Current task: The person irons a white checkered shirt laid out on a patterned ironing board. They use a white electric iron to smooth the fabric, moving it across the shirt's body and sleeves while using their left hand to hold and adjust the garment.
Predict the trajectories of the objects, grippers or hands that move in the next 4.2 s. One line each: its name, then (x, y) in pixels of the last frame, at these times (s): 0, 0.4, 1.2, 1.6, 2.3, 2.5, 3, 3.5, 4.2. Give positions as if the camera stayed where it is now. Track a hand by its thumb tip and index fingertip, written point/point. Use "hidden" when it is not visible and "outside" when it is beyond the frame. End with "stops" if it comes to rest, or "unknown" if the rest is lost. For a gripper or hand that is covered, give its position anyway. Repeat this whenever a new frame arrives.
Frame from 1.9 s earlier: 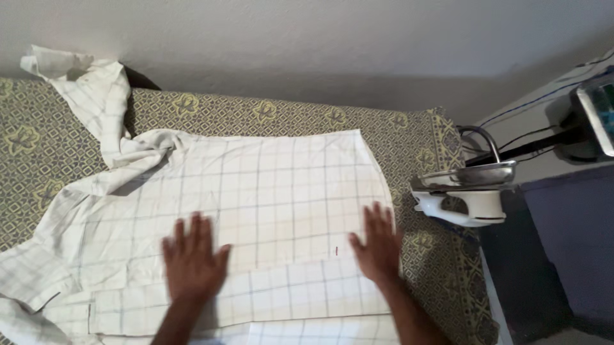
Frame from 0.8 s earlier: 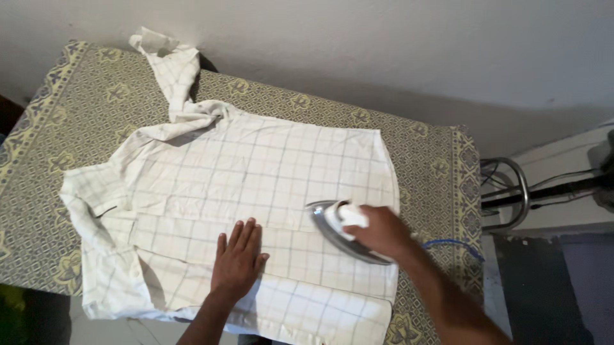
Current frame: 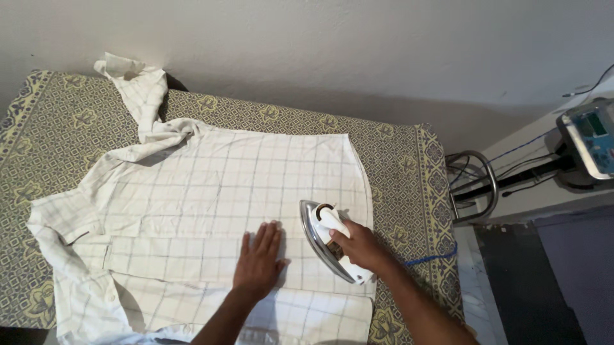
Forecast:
white electric iron: (334, 241) (323, 227) (307, 178) (308, 176) (335, 167) (341, 165) (349, 164) (340, 185) (327, 152)
left hand: (285, 259)/(277, 227) (286, 252)/(278, 228) (269, 233)/(265, 211) stops
right hand: (333, 235)/(337, 239) (321, 214)/(321, 223) (307, 158)/(309, 170) (307, 158)/(309, 166) (334, 147)/(340, 156) (339, 144)/(347, 148) (348, 145)/(357, 148) (342, 181)/(348, 179) (332, 149)/(333, 140)

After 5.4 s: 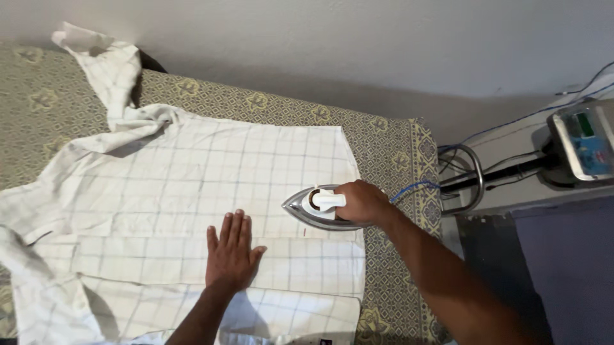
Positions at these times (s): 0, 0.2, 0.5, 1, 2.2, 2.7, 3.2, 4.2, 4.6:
white electric iron: (328, 206) (328, 210) (330, 220) (330, 233) (258, 228) (277, 199) (249, 197) (287, 177) (261, 207)
left hand: (263, 245)/(244, 216) (263, 252)/(246, 220) (264, 253)/(246, 220) (265, 252)/(247, 219) (222, 252)/(186, 229) (215, 221)/(193, 201) (211, 222)/(190, 201) (212, 223)/(192, 203) (205, 224)/(192, 202)
right hand: (334, 212)/(339, 205) (337, 214)/(339, 208) (338, 223)/(337, 216) (340, 239)/(339, 229) (253, 226)/(262, 206) (275, 186)/(286, 185) (244, 192)/(257, 186) (282, 171)/(292, 169) (261, 218)/(272, 206)

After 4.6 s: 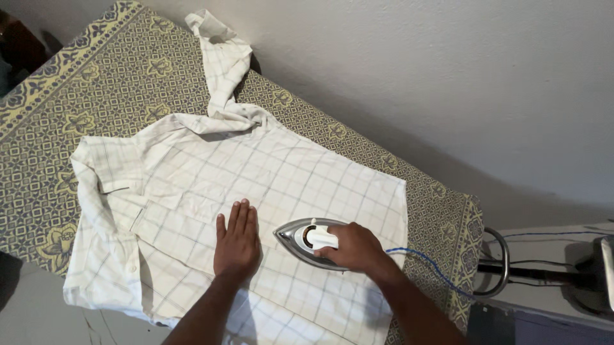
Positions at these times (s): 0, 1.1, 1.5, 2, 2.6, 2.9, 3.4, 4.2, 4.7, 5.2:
white electric iron: (318, 242) (330, 182) (348, 193) (374, 203) (398, 215) (390, 231) (338, 237) (304, 170) (299, 177) (296, 182)
left hand: (254, 234)/(251, 207) (257, 238)/(252, 210) (256, 236)/(251, 209) (258, 238)/(254, 210) (258, 238)/(254, 212) (257, 239)/(253, 213) (258, 238)/(253, 211) (250, 230)/(241, 195) (250, 223)/(232, 191) (248, 221)/(227, 189)
right hand: (316, 255)/(327, 245) (329, 165)/(332, 174) (354, 171)/(364, 176) (381, 183)/(391, 193) (403, 202)/(405, 208) (392, 228)/(392, 226) (339, 230)/(341, 230) (305, 148)/(314, 158) (301, 156)/(307, 170) (298, 156)/(301, 173)

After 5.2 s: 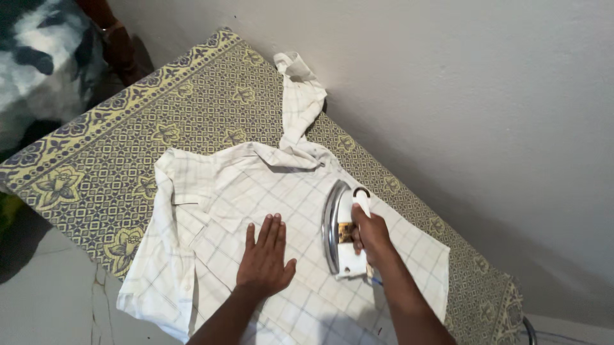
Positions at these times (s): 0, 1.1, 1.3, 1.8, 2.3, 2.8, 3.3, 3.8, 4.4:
white electric iron: (346, 230) (312, 232) (308, 240) (318, 252) (305, 247) (293, 266) (294, 287) (261, 263) (260, 277)
left hand: (293, 260)/(279, 222) (258, 241)/(240, 209) (259, 243)/(240, 210) (263, 257)/(239, 206) (247, 251)/(234, 203) (213, 247)/(221, 216) (197, 212)/(209, 205) (193, 222)/(204, 220) (204, 217)/(216, 205)
right hand: (354, 205)/(354, 223) (312, 216)/(320, 228) (305, 226)/(315, 234) (319, 253)/(324, 250) (309, 253)/(310, 243) (300, 276)/(297, 264) (301, 296)/(301, 292) (262, 275)/(265, 275) (262, 289)/(267, 282)

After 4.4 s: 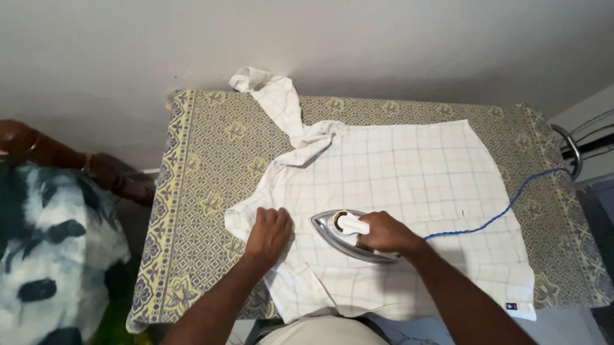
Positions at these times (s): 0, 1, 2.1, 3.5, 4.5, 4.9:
white electric iron: (353, 235) (328, 235) (339, 234) (328, 189) (354, 184) (382, 184)
left hand: (283, 231)/(284, 218) (273, 242)/(274, 238) (272, 244)/(277, 234) (294, 242)/(294, 226) (293, 242)/(290, 225) (299, 234)/(294, 220)
right hand: (361, 240)/(360, 234) (333, 242)/(334, 237) (345, 241)/(346, 236) (338, 191)/(335, 182) (364, 183)/(356, 178) (385, 178)/(385, 175)

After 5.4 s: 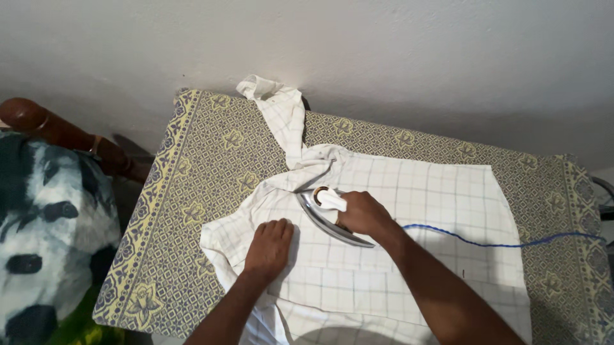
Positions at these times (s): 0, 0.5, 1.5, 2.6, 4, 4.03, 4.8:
white electric iron: (333, 216) (349, 189) (317, 198) (294, 200) (271, 209) (269, 210) (287, 223)
white checkered shirt: (369, 250) (355, 238) (362, 242) (361, 238) stops
left hand: (285, 244)/(289, 226) (297, 213)/(289, 186) (254, 187)/(249, 184) (244, 209)/(235, 209) (235, 234)/(229, 223) (234, 234)/(229, 224) (234, 236)/(216, 216)
right hand: (343, 220)/(341, 214) (361, 192)/(361, 189) (324, 200)/(321, 192) (301, 200)/(299, 190) (273, 205)/(274, 201) (272, 205)/(274, 201) (285, 219)/(291, 206)

